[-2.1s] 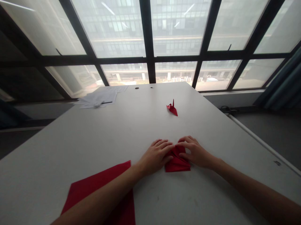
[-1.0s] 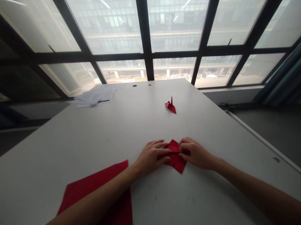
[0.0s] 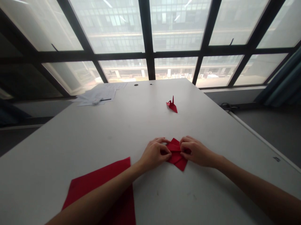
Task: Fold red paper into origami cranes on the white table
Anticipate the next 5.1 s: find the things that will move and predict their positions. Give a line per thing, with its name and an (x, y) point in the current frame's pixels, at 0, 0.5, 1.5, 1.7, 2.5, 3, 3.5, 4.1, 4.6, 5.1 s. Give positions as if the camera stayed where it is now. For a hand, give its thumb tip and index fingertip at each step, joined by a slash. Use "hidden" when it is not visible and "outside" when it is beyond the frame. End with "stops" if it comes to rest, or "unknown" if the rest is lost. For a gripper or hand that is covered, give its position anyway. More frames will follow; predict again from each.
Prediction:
partly folded red origami paper: (176, 154) (177, 154) (179, 153) (179, 154) (177, 152) (175, 152) (174, 150) (174, 152) (174, 156) (173, 160)
left hand: (170, 154)/(172, 155) (170, 157)/(176, 144) (168, 157)/(177, 153) (166, 158)/(177, 152) (169, 161)/(179, 151) (166, 160)/(173, 153) (171, 163)/(178, 151) (176, 167)/(173, 150) (168, 156)/(170, 145) (170, 155)/(174, 144)
right hand: (183, 153)/(185, 155) (183, 153)/(177, 150) (186, 143)/(189, 145) (187, 146)/(190, 146) (170, 175)/(171, 148) (171, 173)/(174, 148) (172, 169)/(171, 147) (172, 172)/(173, 147) (174, 168)/(177, 154) (179, 152)/(173, 140)

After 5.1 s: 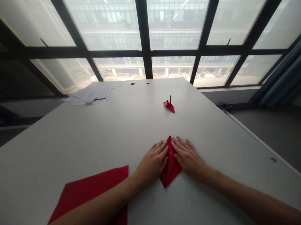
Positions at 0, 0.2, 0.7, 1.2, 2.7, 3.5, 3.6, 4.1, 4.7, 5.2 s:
partly folded red origami paper: (170, 162) (170, 163) (170, 162) (172, 163) (172, 164) (171, 164) (169, 161) (168, 149) stops
left hand: (167, 158)/(172, 146) (167, 157)/(171, 146) (169, 160)/(172, 153) (170, 163)/(174, 153) (170, 163)/(174, 155) (169, 161)/(175, 156) (166, 157)/(174, 153) (163, 150)/(169, 143) (162, 153)/(170, 145) (163, 153)/(169, 144)
right hand: (176, 154)/(170, 142) (175, 156)/(168, 143) (173, 158)/(169, 140) (179, 156)/(169, 145) (179, 143)/(172, 132) (180, 147)/(169, 139) (178, 148)/(169, 141) (178, 145)/(172, 141) (178, 146)/(174, 149) (178, 147)/(170, 144)

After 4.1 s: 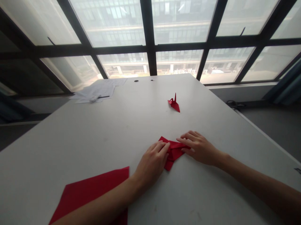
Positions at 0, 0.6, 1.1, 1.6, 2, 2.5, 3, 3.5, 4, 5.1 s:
partly folded red origami paper: (172, 152) (171, 152) (172, 152) (172, 152) (171, 153) (172, 151) (176, 154) (176, 157) (176, 157) (178, 162)
left hand: (166, 153)/(173, 145) (166, 155)/(174, 147) (167, 156)/(174, 146) (167, 155)/(174, 144) (170, 156)/(175, 146) (167, 161)/(175, 152) (173, 159)/(176, 155) (171, 156)/(174, 143) (171, 156)/(175, 143) (174, 160)/(178, 147)
right hand: (183, 148)/(176, 142) (183, 149)/(178, 151) (183, 149)/(175, 146) (183, 150)/(175, 148) (181, 165)/(173, 162) (181, 167)/(173, 161) (180, 155)/(174, 151) (180, 151)/(170, 143) (180, 153)/(172, 147) (180, 147)/(173, 143)

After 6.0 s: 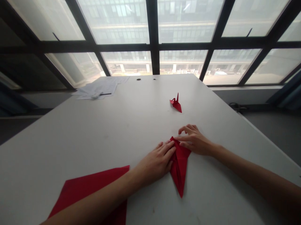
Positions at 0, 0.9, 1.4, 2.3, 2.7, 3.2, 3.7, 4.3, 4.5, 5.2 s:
partly folded red origami paper: (179, 163) (179, 163) (179, 163) (174, 153) (176, 155) stops
left hand: (173, 161)/(179, 148) (173, 161)/(181, 149) (173, 160)/(181, 148) (171, 156)/(174, 144) (174, 159)/(180, 154) (170, 158)/(172, 160) (172, 158)/(181, 155) (168, 160)/(179, 154) (169, 160)/(180, 153) (170, 160)/(182, 155)
right hand: (180, 142)/(174, 139) (179, 143)/(173, 139) (178, 142)/(171, 138) (185, 167)/(177, 154) (192, 156)/(185, 153) (196, 161)/(188, 168) (191, 168)/(188, 164) (192, 167)/(188, 160) (192, 163)/(187, 160) (198, 168)/(194, 170)

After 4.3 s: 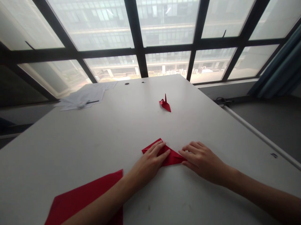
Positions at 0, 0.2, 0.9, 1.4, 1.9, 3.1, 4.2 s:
partly folded red origami paper: (167, 155) (167, 155) (167, 155) (166, 160) (176, 174) stops
left hand: (161, 159)/(171, 152) (162, 159)/(172, 151) (163, 159)/(174, 153) (163, 159)/(172, 150) (164, 155)/(169, 154) (170, 169)/(174, 150) (173, 174)/(175, 153)
right hand: (183, 162)/(179, 157) (183, 159)/(179, 156) (189, 162)/(186, 165) (183, 155)/(178, 143) (178, 163)/(171, 151) (182, 160)/(171, 151) (181, 161)/(171, 151)

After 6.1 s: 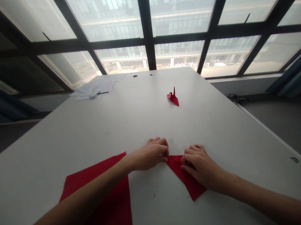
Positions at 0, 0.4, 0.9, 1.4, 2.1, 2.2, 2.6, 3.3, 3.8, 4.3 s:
partly folded red origami paper: (188, 175) (188, 175) (188, 176) (188, 175) (187, 166) (187, 166) (187, 166) (187, 166) (187, 165) (188, 161)
left hand: (167, 160)/(166, 161) (168, 159)/(167, 161) (168, 158)/(166, 162) (168, 157)/(172, 157) (187, 191)/(181, 155) (186, 191)/(181, 156) (174, 171)/(180, 154) (181, 196)/(182, 156) (179, 189)/(183, 157) (177, 186)/(182, 156)
right hand: (184, 166)/(187, 170) (180, 168)/(187, 170) (184, 167)/(187, 172) (184, 165)/(187, 170) (187, 157)/(188, 161) (187, 157)/(188, 161) (187, 157)/(188, 161) (187, 157)/(187, 161) (188, 155)/(185, 156) (183, 199)/(179, 164)

